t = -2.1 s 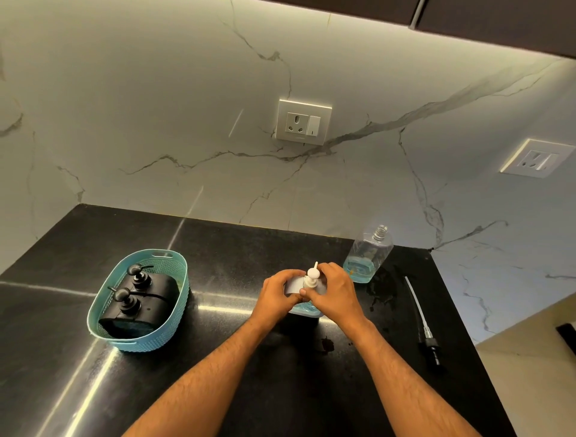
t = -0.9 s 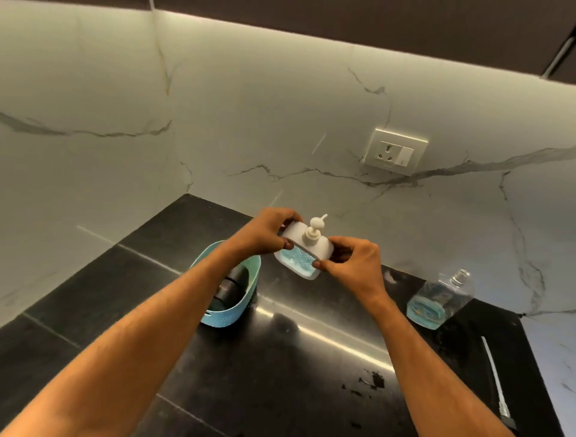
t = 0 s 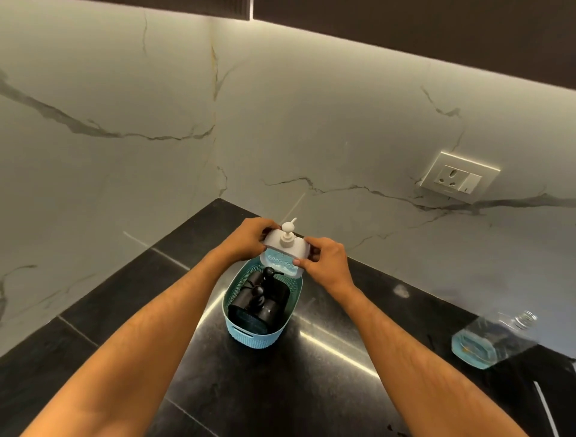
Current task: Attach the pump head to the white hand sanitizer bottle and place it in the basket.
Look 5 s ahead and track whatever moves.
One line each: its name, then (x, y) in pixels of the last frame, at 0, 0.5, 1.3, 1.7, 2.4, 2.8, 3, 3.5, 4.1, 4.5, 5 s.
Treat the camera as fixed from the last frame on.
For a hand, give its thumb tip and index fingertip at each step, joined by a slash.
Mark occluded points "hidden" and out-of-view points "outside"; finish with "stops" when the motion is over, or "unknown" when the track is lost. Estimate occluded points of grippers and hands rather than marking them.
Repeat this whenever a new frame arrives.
white pump bottle: (284, 250) (279, 256) (278, 274) (274, 271) (274, 271) (278, 274) (295, 272) (349, 264) (364, 266) stops
teal plastic basket: (261, 304) (261, 304) (261, 304) (261, 304) (264, 299) (267, 298) (277, 291) (330, 260) (347, 261) stops
left hand: (269, 253)/(278, 232) (259, 253)/(271, 237) (254, 272)/(268, 257) (229, 284)/(226, 263) (241, 326)/(239, 314) (244, 327)/(244, 317) (245, 310)/(248, 304) (292, 246)/(301, 246) (315, 242)/(322, 240) (317, 239)/(318, 243) (315, 248)/(317, 249)
right hand: (291, 261)/(302, 242) (287, 263)/(296, 251) (284, 286)/(288, 271) (288, 270)/(289, 256) (283, 260)/(282, 263) (290, 262)/(288, 266) (307, 263)/(303, 268) (365, 269)/(367, 280) (379, 272)/(376, 280) (381, 268)/(379, 271) (380, 276)/(383, 270)

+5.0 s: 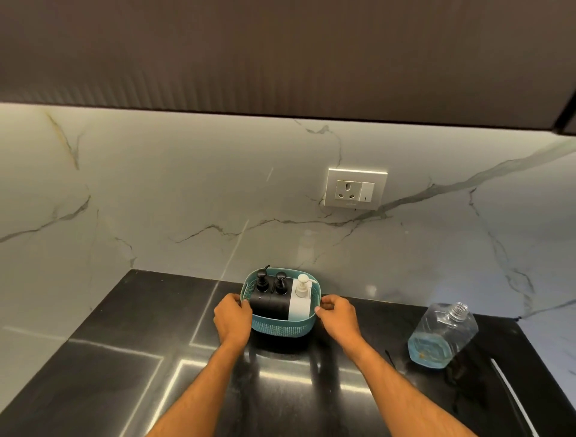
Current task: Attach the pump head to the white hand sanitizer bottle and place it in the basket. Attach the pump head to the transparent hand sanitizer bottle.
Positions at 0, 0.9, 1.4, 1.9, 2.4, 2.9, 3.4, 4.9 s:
transparent sanitizer bottle: (442, 336) (442, 336) (432, 333) (428, 332) (429, 333) (414, 340) (378, 345) (379, 369)
black pump head with tube: (522, 410) (522, 410) outside outside (560, 390) (561, 320) (515, 282) (397, 328)
left hand: (242, 302)/(244, 302) (436, 361)/(407, 329) (470, 355)/(429, 312) (469, 344)/(430, 299) (466, 342)/(439, 304) (452, 349)/(423, 314) (411, 357)/(382, 318) (410, 378)/(389, 333)
right hand: (318, 308)/(320, 299) (489, 403)/(497, 379) outside outside (562, 398)/(575, 391) outside (537, 288)/(557, 276) (389, 342)/(398, 326)

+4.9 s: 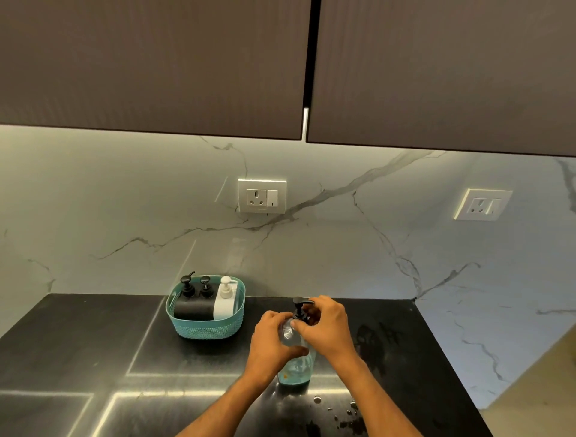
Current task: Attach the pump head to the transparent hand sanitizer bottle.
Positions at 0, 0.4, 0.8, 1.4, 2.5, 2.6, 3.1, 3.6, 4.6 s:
right hand: (290, 321)/(298, 307) (288, 326)/(299, 303) (282, 328)/(302, 308) (289, 328)/(303, 314) (286, 328)/(303, 313) (282, 328)/(303, 313) (288, 329)/(298, 307) (290, 329)/(292, 312) (310, 304)/(306, 297)

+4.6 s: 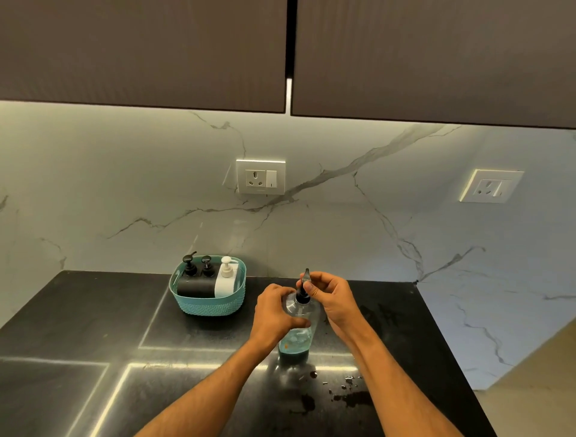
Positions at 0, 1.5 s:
transparent sanitizer bottle: (299, 325) (372, 271)
black pump head with tube: (303, 292) (376, 247)
left hand: (312, 323)/(297, 293) (381, 271)/(367, 249)
right hand: (305, 283)/(301, 277) (379, 261)/(379, 244)

